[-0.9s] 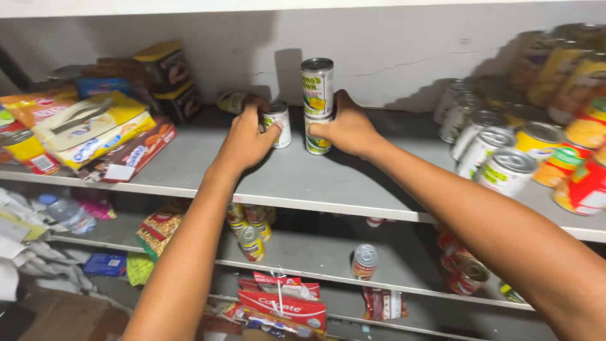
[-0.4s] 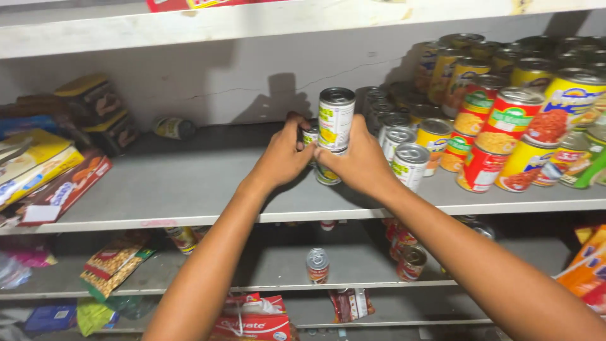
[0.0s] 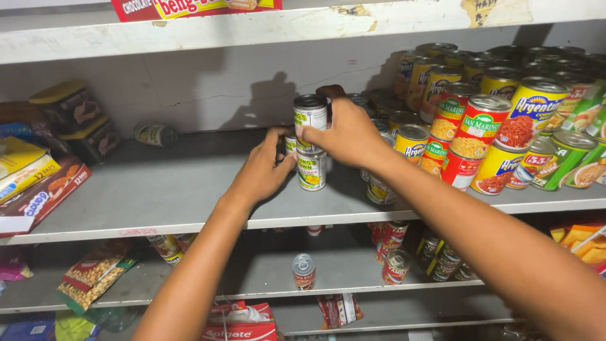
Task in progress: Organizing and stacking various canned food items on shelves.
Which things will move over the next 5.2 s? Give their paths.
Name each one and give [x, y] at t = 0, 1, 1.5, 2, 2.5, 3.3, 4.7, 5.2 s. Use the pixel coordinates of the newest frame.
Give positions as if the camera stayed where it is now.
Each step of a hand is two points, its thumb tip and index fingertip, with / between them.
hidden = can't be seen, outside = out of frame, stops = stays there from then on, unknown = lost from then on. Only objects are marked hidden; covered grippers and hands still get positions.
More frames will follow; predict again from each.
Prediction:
white and green Young's Town mackerel can: [293, 149] [299, 143] [293, 144] [291, 146] [295, 145] [365, 115] [387, 122] [391, 120]
white and green Young's Town mackerel can: [311, 123] [366, 91] [367, 83] stops
white and green Young's Town mackerel can: [311, 170] [311, 170] [311, 170] [318, 152] [377, 103] [385, 111] hidden hidden
left hand: [297, 154]/[289, 132] [298, 155]/[290, 129] [296, 152]/[283, 133] [295, 149]/[277, 131] [296, 155]/[283, 131] [368, 127]/[353, 92] [392, 128]/[383, 91] [393, 130]/[363, 103]
right hand: [301, 131]/[322, 93] [355, 93]/[387, 63] [322, 120]/[327, 94] [313, 148]/[317, 129] [370, 94]/[375, 77] [378, 93]/[382, 83] [393, 85]/[391, 82] [390, 95]/[390, 88]

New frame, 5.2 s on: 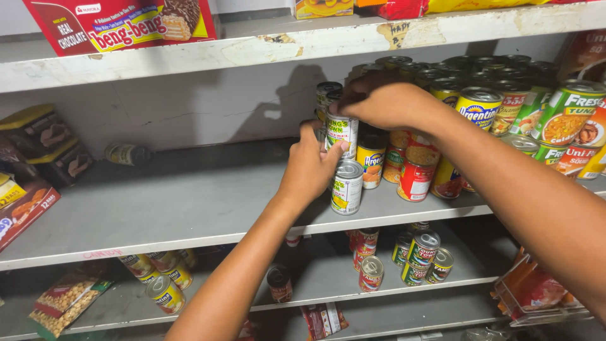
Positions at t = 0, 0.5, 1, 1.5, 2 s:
left hand: [344, 144]/[317, 119] [345, 150]/[330, 150] [229, 151]/[211, 146] [165, 165]/[128, 138] [144, 148]/[136, 140]
right hand: [338, 112]/[341, 104] [340, 115]/[340, 108] [285, 124]/[287, 118] [172, 191]/[178, 176] [170, 172]/[177, 150]

